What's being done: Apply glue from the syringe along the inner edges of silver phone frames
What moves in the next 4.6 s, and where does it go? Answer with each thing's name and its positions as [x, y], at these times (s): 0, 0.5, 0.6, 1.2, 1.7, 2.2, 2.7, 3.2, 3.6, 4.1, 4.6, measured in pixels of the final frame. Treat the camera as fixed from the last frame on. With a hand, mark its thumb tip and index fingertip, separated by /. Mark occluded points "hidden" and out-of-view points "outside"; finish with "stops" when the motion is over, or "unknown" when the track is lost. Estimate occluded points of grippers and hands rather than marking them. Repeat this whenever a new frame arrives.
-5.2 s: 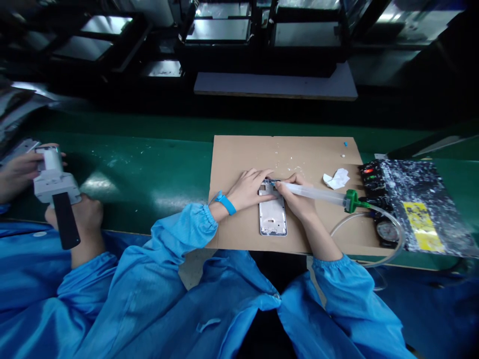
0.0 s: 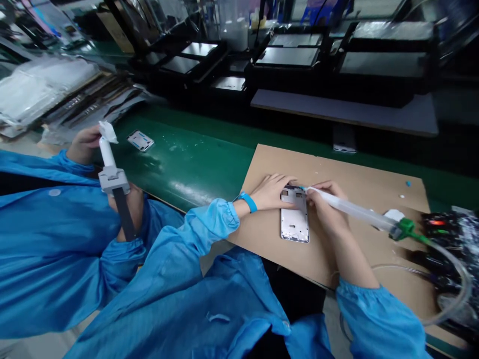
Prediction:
glue syringe with green cap: [356, 210] [342, 206] [341, 207] [339, 206] [343, 206] [340, 205] [343, 205] [343, 205] [343, 204] [346, 204] [349, 204]
right hand: [307, 189]/[314, 191] [299, 190]/[304, 195] [299, 190]/[305, 196] [299, 190]/[304, 195] [299, 189]/[304, 195] [301, 190]/[306, 196] [301, 189]/[308, 196] stops

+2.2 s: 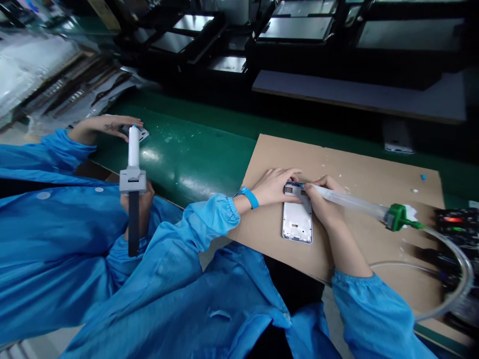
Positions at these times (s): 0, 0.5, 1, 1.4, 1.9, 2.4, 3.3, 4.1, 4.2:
glue syringe with green cap: [349, 202] [352, 202] [353, 202] [353, 201] [357, 202] [360, 201] [360, 200] [354, 200] [356, 200]

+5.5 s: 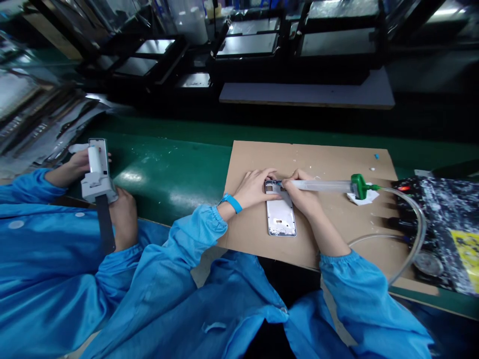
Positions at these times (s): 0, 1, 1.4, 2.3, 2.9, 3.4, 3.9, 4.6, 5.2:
glue syringe with green cap: [323, 185] [346, 186] [453, 250] [401, 252] [396, 249] [391, 244] [392, 245] stops
silver phone frame: [280, 208] [361, 127] stops
left hand: [281, 197]/[279, 173] [257, 152]/[252, 159] [260, 158]/[255, 160] stops
right hand: [284, 181]/[293, 187] [303, 172]/[309, 181] [390, 197]/[389, 203] [372, 214]/[373, 221] [373, 214]/[372, 222] [390, 216]/[388, 219] unknown

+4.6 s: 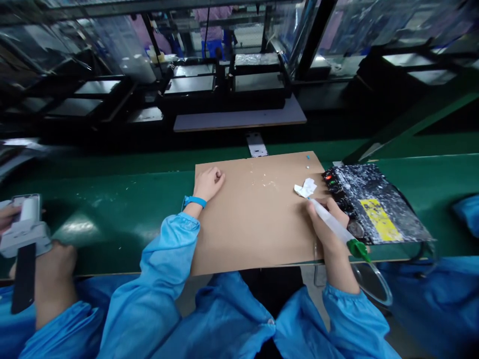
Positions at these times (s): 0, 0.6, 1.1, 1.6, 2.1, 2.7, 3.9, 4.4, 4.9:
glue syringe with green cap: [333, 223] [333, 225] [331, 224] [331, 223] [329, 224] [329, 224] [324, 226] [325, 233] [327, 233]

